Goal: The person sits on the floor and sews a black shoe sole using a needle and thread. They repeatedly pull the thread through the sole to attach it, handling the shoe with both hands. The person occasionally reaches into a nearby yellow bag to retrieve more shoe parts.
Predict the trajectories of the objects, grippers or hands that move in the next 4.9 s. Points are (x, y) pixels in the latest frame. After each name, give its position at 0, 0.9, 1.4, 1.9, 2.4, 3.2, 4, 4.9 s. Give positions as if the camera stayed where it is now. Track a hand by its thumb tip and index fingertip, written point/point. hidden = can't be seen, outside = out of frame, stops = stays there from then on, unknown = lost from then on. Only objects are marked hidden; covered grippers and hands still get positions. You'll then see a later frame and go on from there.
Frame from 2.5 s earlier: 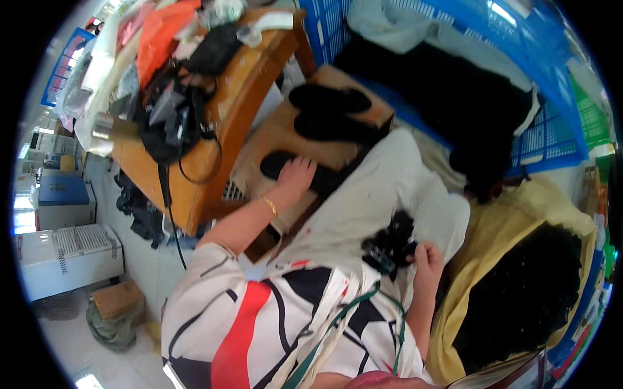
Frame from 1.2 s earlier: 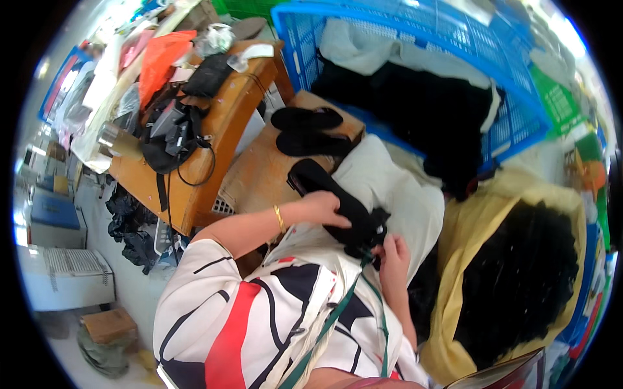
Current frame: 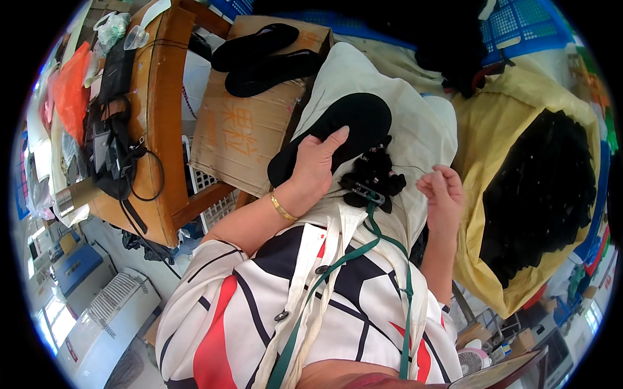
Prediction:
black flat shoe: (333, 136) (332, 135) (333, 133) (333, 135) (321, 133) (375, 120) (375, 129) (376, 124)
sewing needle with black thread: (419, 170) (355, 140) (357, 142) (351, 130) hidden hidden hidden (375, 159)
small black bow with rhinestones: hidden hidden hidden hidden (355, 154) (372, 131) (364, 155) (363, 160)
left hand: (345, 127)/(350, 126) (347, 133)/(343, 145) (347, 136)/(343, 151) (351, 138)/(354, 147) (364, 165)/(363, 162) (379, 146)/(372, 140) (373, 162)/(370, 146) (366, 147)/(368, 148)
right hand: (437, 173)/(435, 167) (364, 152)/(361, 147) (363, 152)/(362, 147) (360, 147)/(362, 140) (375, 157)/(378, 153) (400, 154)/(393, 160) (479, 182)/(473, 183) (385, 175)/(382, 167)

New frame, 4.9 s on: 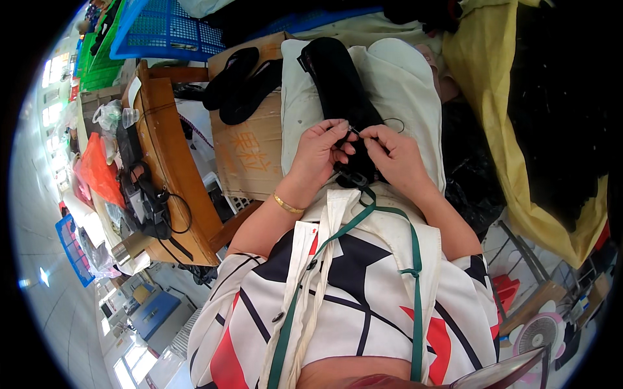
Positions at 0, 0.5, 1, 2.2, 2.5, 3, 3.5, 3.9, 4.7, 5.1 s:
sewing needle with black thread: (354, 131) (355, 132) (371, 132) hidden hidden (389, 117) (417, 114) (352, 133) (352, 147) (352, 142)
small black bow with rhinestones: (346, 137) (348, 138) (352, 136) (353, 135) (355, 139) (357, 131) (341, 134) (346, 148) stops
left hand: (341, 123)/(347, 124) (343, 125)/(348, 123) (360, 133)/(358, 130) (367, 139)/(365, 134) (368, 141)/(366, 136) (362, 137)/(360, 122) (342, 141)/(342, 125) (339, 155)/(344, 149) stops
right hand: (371, 143)/(366, 136) (370, 141)/(366, 136) (370, 138)/(371, 142) (364, 127)/(365, 117) (368, 136)/(369, 130) (404, 98)/(399, 107) (427, 107)/(420, 102) (364, 139)/(361, 134) (365, 155)/(359, 150) (366, 147)/(359, 141)

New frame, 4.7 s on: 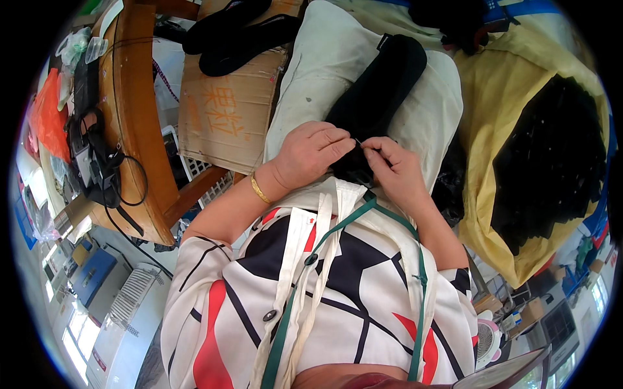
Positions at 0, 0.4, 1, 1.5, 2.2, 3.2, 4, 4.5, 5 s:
sewing needle with black thread: (358, 142) (362, 137) (361, 137) (351, 130) (374, 116) (383, 118) (379, 113) (379, 119) (377, 110)
small black bow with rhinestones: (353, 147) (357, 144) (357, 143) (353, 145) (347, 146) (354, 135) stops
left hand: (339, 149)/(352, 143) (341, 149)/(352, 143) (340, 147)/(353, 142) (341, 147)/(355, 142) (341, 145)/(355, 139) (352, 135)/(352, 128) (351, 133)/(360, 132) (348, 132)/(356, 133) (351, 140)/(359, 137)
right hand: (371, 155)/(365, 147) (376, 148)/(370, 139) (372, 145)/(368, 137) (364, 136)/(368, 128) (364, 102)/(363, 107) (368, 141)/(375, 134) (377, 139)/(384, 133) (375, 142)/(380, 137) (374, 131)/(377, 125)

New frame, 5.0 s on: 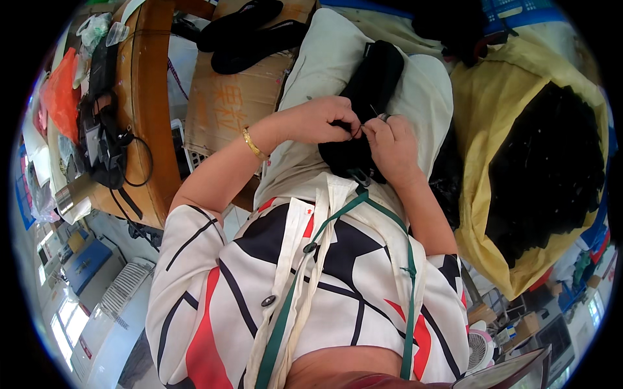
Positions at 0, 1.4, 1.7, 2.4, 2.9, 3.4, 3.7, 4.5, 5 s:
sewing needle with black thread: (373, 110) (357, 138) (356, 139) (351, 134) (343, 126) (362, 113) (405, 101) (364, 119) (382, 105)
left hand: (347, 137)/(355, 135) (342, 138)/(342, 129) (342, 138)/(341, 130) (338, 143)/(341, 132) (334, 148)/(346, 136) (342, 147)/(344, 135) stops
right hand: (369, 130)/(372, 124) (369, 151)/(365, 143) (367, 151)/(366, 146) (355, 144)/(361, 143) (354, 126)/(356, 125) (361, 91)/(360, 98) (427, 74)/(415, 77) (352, 154)/(362, 137) (374, 137)/(373, 128)

